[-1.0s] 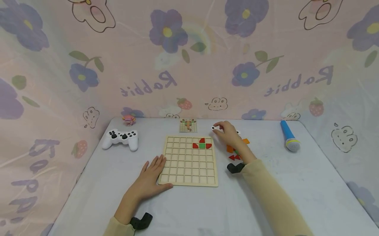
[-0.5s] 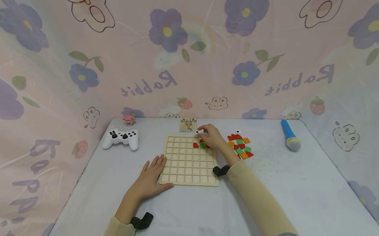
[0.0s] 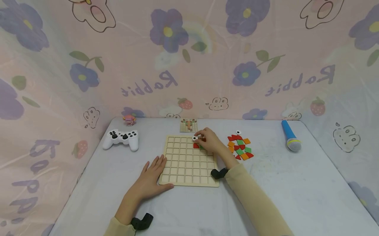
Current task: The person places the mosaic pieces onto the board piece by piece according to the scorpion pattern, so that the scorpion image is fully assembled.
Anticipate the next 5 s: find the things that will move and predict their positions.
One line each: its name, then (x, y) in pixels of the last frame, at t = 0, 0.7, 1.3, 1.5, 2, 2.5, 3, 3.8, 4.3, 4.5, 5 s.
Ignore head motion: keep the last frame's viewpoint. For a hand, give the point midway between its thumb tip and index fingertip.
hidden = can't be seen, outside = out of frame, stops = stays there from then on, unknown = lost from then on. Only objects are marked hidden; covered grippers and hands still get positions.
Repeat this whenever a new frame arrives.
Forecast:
right hand: (196, 139) (197, 140) (197, 140) (198, 136) (202, 131) (230, 130) (253, 137) (244, 139) stops

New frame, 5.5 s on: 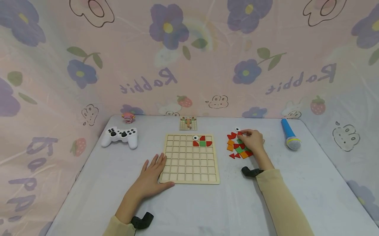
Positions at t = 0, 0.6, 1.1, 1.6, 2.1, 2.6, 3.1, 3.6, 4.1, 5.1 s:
red quarter-circle tile: (240, 134) (233, 131) (215, 131) (193, 134) (186, 140) (183, 143) stops
right hand: (242, 134) (235, 132) (216, 132) (193, 136) (186, 142) (184, 144) (184, 144) (185, 144) (185, 143) (212, 133)

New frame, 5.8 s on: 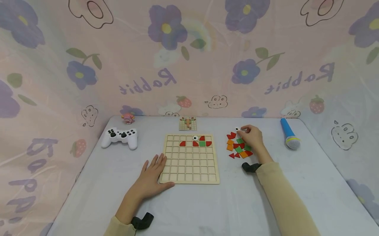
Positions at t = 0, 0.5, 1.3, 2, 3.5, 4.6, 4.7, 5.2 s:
white eye tile: (237, 129) (237, 129) (238, 129) (238, 128) (185, 133) (184, 137) stops
right hand: (242, 130) (240, 129) (240, 128) (240, 128) (185, 135) (184, 137) stops

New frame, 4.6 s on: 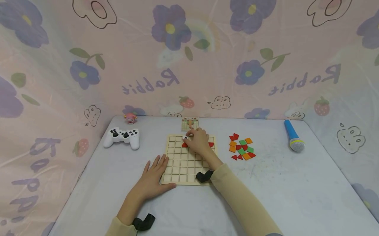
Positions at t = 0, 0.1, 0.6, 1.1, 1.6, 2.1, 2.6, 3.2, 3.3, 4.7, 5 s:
right hand: (186, 138) (186, 138) (186, 138) (186, 138) (189, 132) (218, 128) (243, 132) (254, 136) (255, 137) (248, 142) (248, 142)

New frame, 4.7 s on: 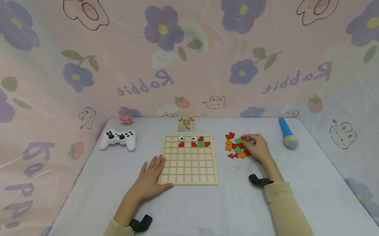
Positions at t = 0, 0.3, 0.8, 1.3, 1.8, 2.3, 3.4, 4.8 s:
green square tile: (239, 141) (239, 141) (239, 141) (239, 141) (238, 141) (239, 137) (189, 132) (175, 144)
right hand: (244, 140) (244, 141) (244, 140) (244, 141) (242, 141) (243, 139) (192, 133) (176, 145)

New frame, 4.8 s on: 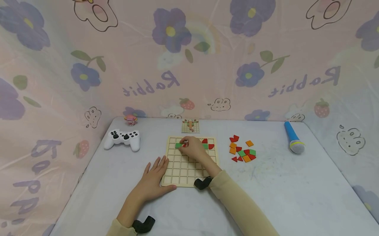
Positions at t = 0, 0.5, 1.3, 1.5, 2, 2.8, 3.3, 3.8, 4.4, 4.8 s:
red quarter-circle tile: (236, 138) (236, 138) (236, 138) (236, 138) (236, 138) (236, 138) (237, 137) (237, 135) (229, 131) (213, 128)
right hand: (180, 146) (180, 146) (184, 141) (200, 135) (238, 134) (239, 138) (239, 138) (237, 137) (228, 131) (213, 129)

